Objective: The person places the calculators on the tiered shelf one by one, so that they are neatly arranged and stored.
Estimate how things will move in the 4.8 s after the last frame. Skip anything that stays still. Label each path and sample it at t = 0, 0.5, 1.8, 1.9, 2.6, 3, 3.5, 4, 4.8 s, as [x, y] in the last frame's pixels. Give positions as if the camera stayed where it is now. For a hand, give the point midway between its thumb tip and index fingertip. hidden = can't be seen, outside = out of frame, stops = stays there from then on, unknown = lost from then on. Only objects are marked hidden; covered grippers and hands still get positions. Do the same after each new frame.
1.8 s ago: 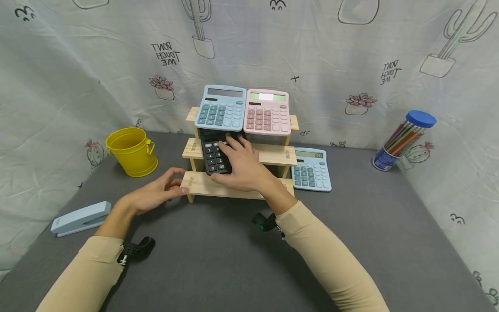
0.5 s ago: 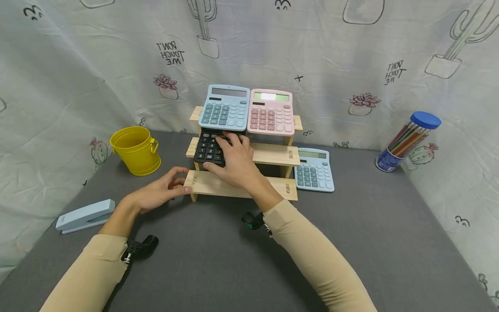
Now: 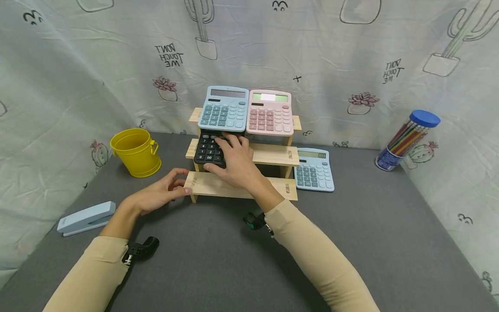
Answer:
right hand: [207, 151] [210, 155] [237, 172] [242, 175] [276, 189] [293, 185] [307, 170] [310, 158] [303, 159]

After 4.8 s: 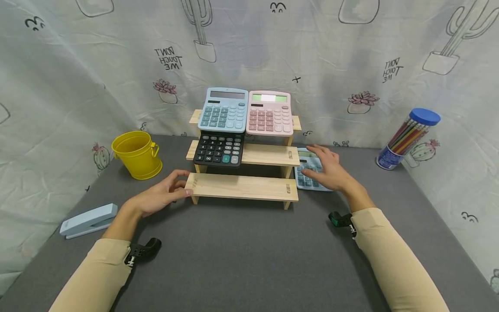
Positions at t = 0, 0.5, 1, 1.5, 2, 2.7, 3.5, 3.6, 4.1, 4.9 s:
light blue calculator: [314, 168] [314, 168] [313, 168] [313, 168] [318, 173] [329, 171] [306, 175] [303, 176] [288, 171] [278, 164]
right hand: [304, 159] [298, 158] [299, 159] [300, 162] [307, 167] [319, 165] [297, 171] [295, 171] [277, 168] [265, 163]

